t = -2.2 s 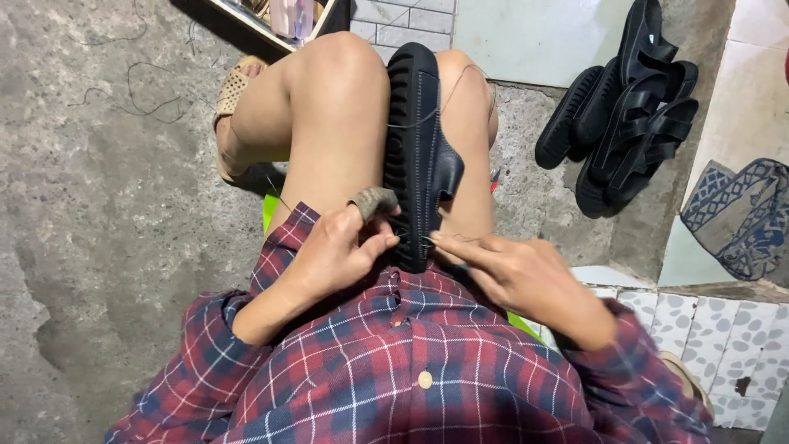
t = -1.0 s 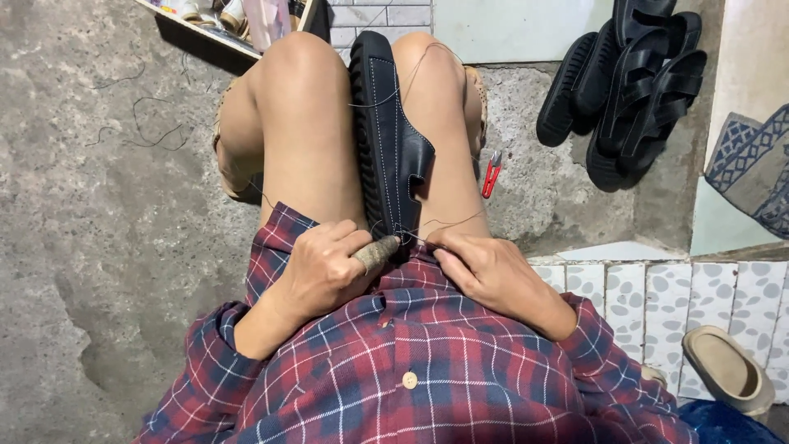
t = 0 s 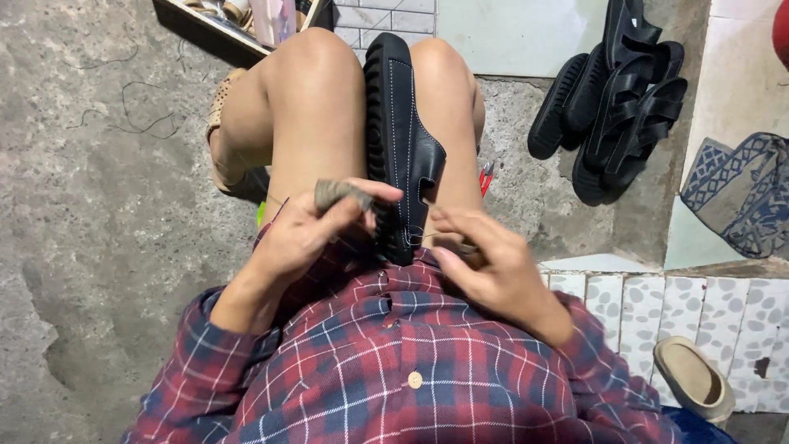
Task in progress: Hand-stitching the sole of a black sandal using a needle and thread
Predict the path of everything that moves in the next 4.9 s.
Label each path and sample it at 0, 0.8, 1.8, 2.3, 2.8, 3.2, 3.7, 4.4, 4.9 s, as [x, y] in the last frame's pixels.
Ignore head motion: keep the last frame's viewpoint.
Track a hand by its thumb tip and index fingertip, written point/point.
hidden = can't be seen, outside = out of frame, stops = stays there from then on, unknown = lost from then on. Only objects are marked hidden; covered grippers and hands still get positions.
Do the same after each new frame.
black sandal with white stitching: [401, 148] [401, 136] [399, 140] [398, 138] [390, 133] [392, 144] [389, 144] [393, 145] [397, 142]
wooden-handled stitching awl: [454, 241] [437, 207] [428, 225] [427, 224] [422, 213] [423, 219] [427, 227] [479, 235] [460, 236]
dark sewing thread: [414, 237] [389, 154] [296, 141] [288, 138] [284, 135] [284, 135] [372, 232] [425, 223] [442, 221]
left hand: [360, 201]/[372, 225] outside/[388, 38] [398, 253]/[384, 155] [401, 248]/[373, 181] [404, 240]/[380, 139] [387, 237]/[369, 184] [372, 233]/[382, 230] [380, 221]/[379, 195] [417, 231]/[405, 225]
right hand: [441, 256]/[441, 229] [405, 230]/[413, 228] [445, 241]/[412, 212] [445, 242]/[409, 210] [430, 235]/[401, 209] [415, 237]/[399, 216] [420, 240]/[398, 225] [505, 259]/[463, 228] [470, 252]/[447, 237]

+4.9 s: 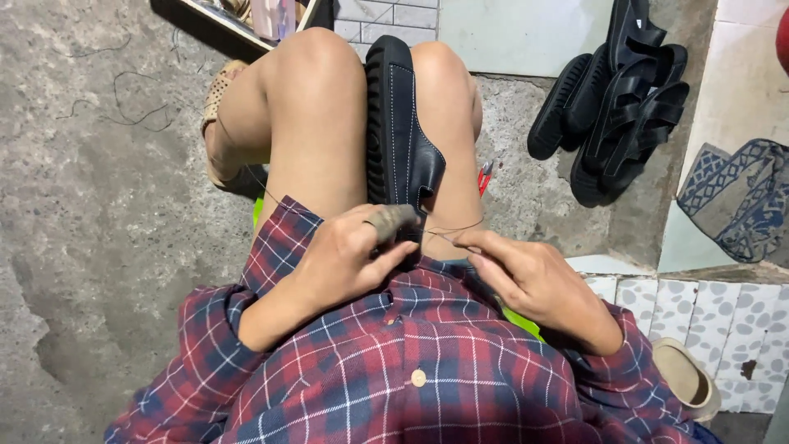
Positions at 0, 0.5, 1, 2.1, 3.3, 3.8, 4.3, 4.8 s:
wooden-handled stitching awl: [461, 243] [436, 249] [439, 256] [461, 250] [444, 212] [431, 229] stops
dark sewing thread: [444, 229] [427, 233] [425, 234] [411, 241] [389, 164] [336, 192] [285, 154] [281, 155]
left hand: [419, 239]/[407, 232] [389, 253]/[372, 259] [382, 262]/[356, 269] [360, 237]/[374, 242] outside/[384, 35] [292, 110]/[268, 59] [397, 254]/[383, 151] [401, 247]/[378, 158]
right hand: [471, 260]/[448, 243] [444, 260]/[437, 255] [447, 266]/[434, 259] [450, 259]/[447, 229] [409, 228]/[415, 230] [449, 243]/[415, 211] [449, 243]/[411, 213] [440, 244]/[408, 216]

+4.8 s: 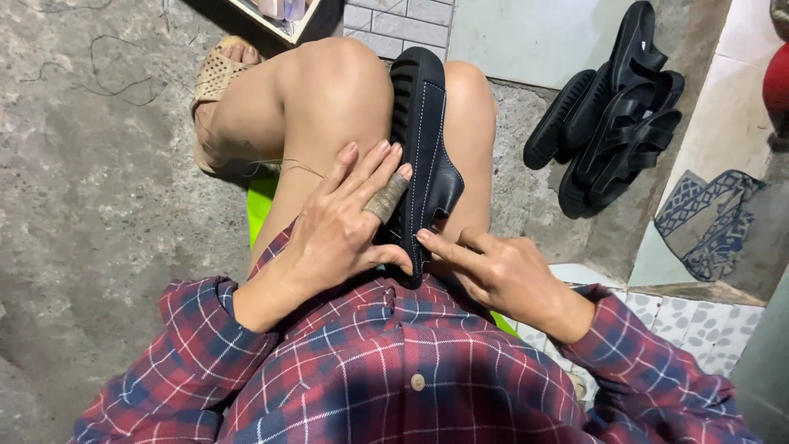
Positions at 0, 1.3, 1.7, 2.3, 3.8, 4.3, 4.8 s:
black sandal with white stitching: [422, 164] [426, 182] [428, 172] [434, 175] [436, 180] [439, 176] [432, 165]
wooden-handled stitching awl: [440, 245] [446, 244] [449, 242] [460, 277] [741, 365] [467, 264] [456, 235]
dark sewing thread: [298, 165] [395, 268] [392, 236] [449, 253] [461, 260] [417, 232] [410, 179]
left hand: [418, 271]/[400, 176] [401, 285]/[409, 279] [399, 247]/[391, 227] [411, 249]/[414, 224] [380, 266]/[386, 265] [432, 119]/[422, 170] outside/[422, 54]
right hand: [451, 265]/[424, 236] [442, 262]/[423, 242] [445, 259]/[421, 241] [486, 294]/[451, 263] [731, 379]/[688, 354] [436, 273]/[438, 274] [424, 241]/[427, 246]

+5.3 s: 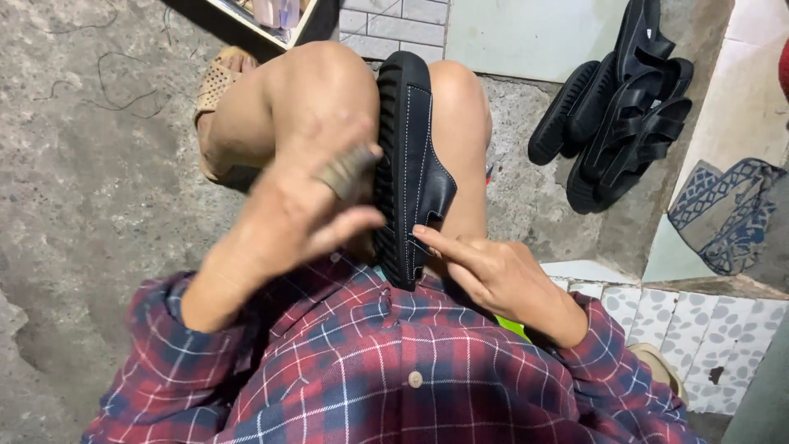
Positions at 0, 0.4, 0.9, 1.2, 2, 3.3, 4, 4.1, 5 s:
wooden-handled stitching awl: [434, 245] [435, 243] [435, 241] [435, 239] [432, 232] [457, 254] [450, 250] [445, 247] [491, 272]
dark sewing thread: [376, 212] [289, 166] [289, 166] [289, 166] [289, 166] [424, 248] [425, 242] [423, 242] [411, 240]
left hand: [378, 217]/[365, 135] [403, 272]/[350, 232] [404, 272]/[358, 222] [406, 271]/[389, 165] [397, 261]/[388, 178] [375, 231]/[351, 244] [398, 255]/[398, 254] [393, 261]/[394, 259] [374, 273]/[337, 276]
right hand: [455, 261]/[419, 229] [455, 257]/[419, 227] [457, 260]/[418, 228] [436, 269]/[412, 228] [431, 251]/[407, 228] [499, 275]/[457, 250] [462, 262]/[453, 255] [459, 263]/[448, 254] [469, 266]/[470, 235]

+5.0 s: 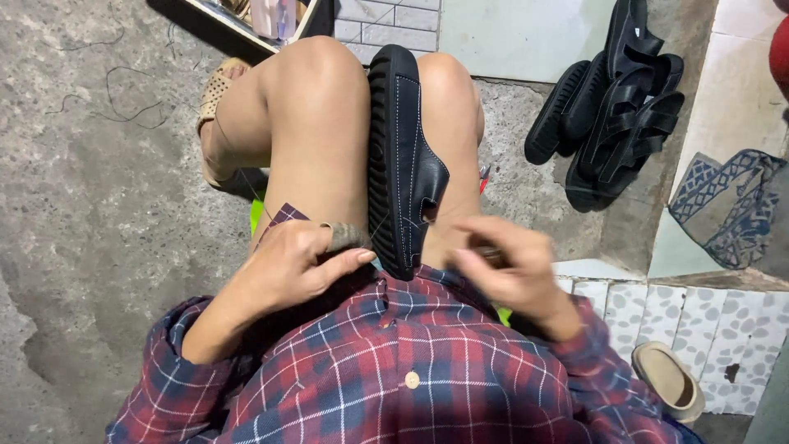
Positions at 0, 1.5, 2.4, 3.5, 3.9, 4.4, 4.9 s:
wooden-handled stitching awl: [486, 252] [434, 229] [428, 219] [428, 216] [435, 217] [431, 213] [469, 240]
dark sewing thread: [407, 226] [416, 222] [284, 150] [373, 221] [381, 204] [412, 210] [442, 218]
left hand: [370, 256]/[335, 261] [265, 42]/[240, 74] [401, 245]/[346, 210] [365, 257]/[372, 247] [373, 212]/[372, 209] [371, 211]/[350, 215] [363, 196]/[346, 202]
right hand: [464, 248]/[463, 216] [447, 245]/[424, 210] [443, 241]/[409, 205] [429, 231]/[405, 214] [431, 231]/[405, 211] [468, 238]/[429, 212] [473, 251]/[458, 244]

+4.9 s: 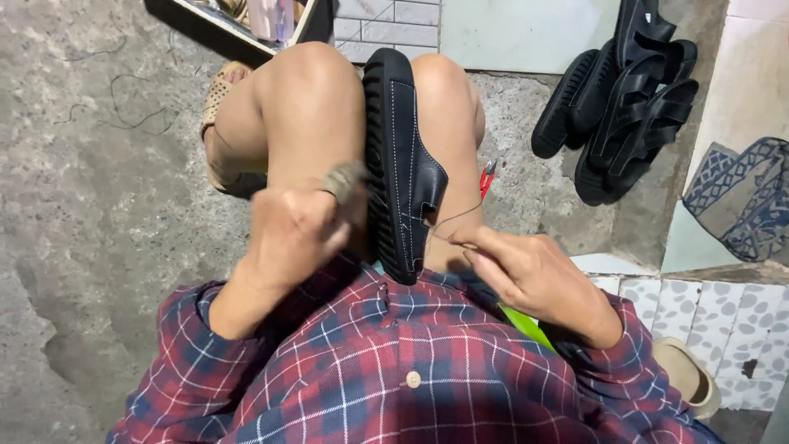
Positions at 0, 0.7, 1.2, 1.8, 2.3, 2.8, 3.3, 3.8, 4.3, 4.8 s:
black sandal with white stitching: [401, 165] [401, 164] [399, 166] [399, 166] [404, 168] [399, 156] [403, 197] [383, 203] [401, 204] [398, 194]
wooden-handled stitching awl: [466, 245] [437, 231] [718, 292] [458, 229] [447, 235] [433, 217] [452, 254] [442, 248] [538, 223] [427, 251]
dark sewing thread: [438, 224] [417, 226] [433, 229] [415, 223] [405, 216] [387, 161] [407, 229] [395, 260] [448, 228] [281, 201]
left hand: [357, 204]/[340, 211] [382, 243]/[375, 248] [371, 234]/[346, 210] [365, 201]/[380, 220] [399, 96]/[399, 136] outside/[393, 47] [430, 38]/[406, 78] [404, 79]/[400, 116] [304, 81]/[318, 117] [385, 282]/[345, 222]
right hand: [470, 256]/[455, 249] [445, 245]/[450, 242] [731, 299]/[679, 291] [431, 222]/[431, 195] [429, 237]/[428, 229] [408, 219]/[412, 224] [430, 239]/[432, 204] [407, 266]/[401, 221] [504, 226]/[508, 187] [433, 268]/[408, 237]

